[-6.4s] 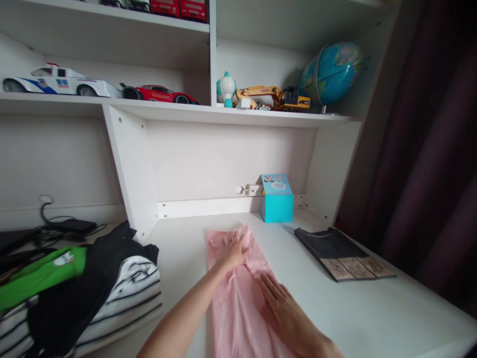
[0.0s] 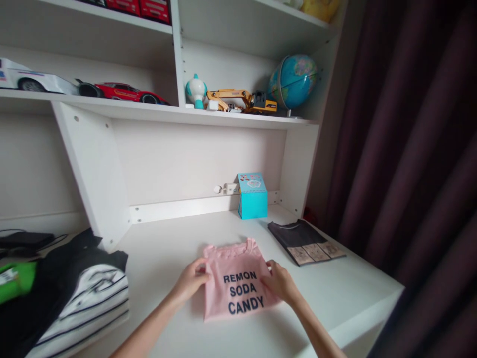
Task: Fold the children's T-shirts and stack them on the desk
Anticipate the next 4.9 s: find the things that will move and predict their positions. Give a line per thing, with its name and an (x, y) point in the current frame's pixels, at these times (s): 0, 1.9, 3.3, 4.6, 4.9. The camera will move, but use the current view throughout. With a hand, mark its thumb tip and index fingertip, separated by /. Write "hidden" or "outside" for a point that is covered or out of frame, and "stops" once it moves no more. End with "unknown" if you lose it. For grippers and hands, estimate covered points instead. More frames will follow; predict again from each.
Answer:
pink T-shirt with black lettering: (238, 281) (301, 245) (305, 245) stops
black T-shirt with colorful print: (56, 283) (47, 289) (230, 274) (224, 286) (220, 207)
left hand: (209, 278)/(212, 263) (57, 284)/(61, 284) (206, 250)/(214, 243) (166, 221)/(170, 220) (143, 198)/(152, 195)
right hand: (268, 276)/(265, 270) (295, 261)/(293, 254) (263, 237)/(263, 239) (271, 205)/(275, 206) (291, 189)/(292, 188)

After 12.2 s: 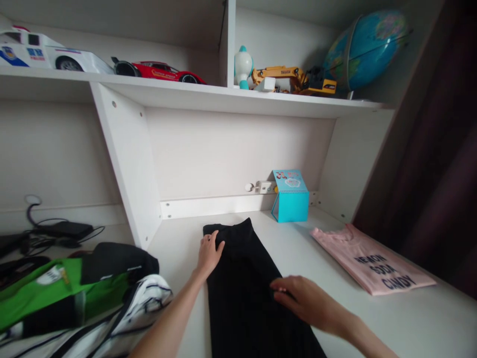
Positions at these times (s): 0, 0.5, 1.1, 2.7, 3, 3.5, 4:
black T-shirt with colorful print: (246, 293) (244, 280) (249, 285) (250, 302) (259, 330) (260, 342) (268, 342)
left hand: (221, 241)/(217, 232) (218, 240)/(218, 230) (227, 244)/(220, 235) (242, 235)/(234, 224) outside/(264, 304) outside (231, 352)/(230, 339)
right hand: (281, 313)/(271, 298) (249, 221)/(252, 221) (237, 231)/(239, 223) outside outside outside outside/(336, 336)

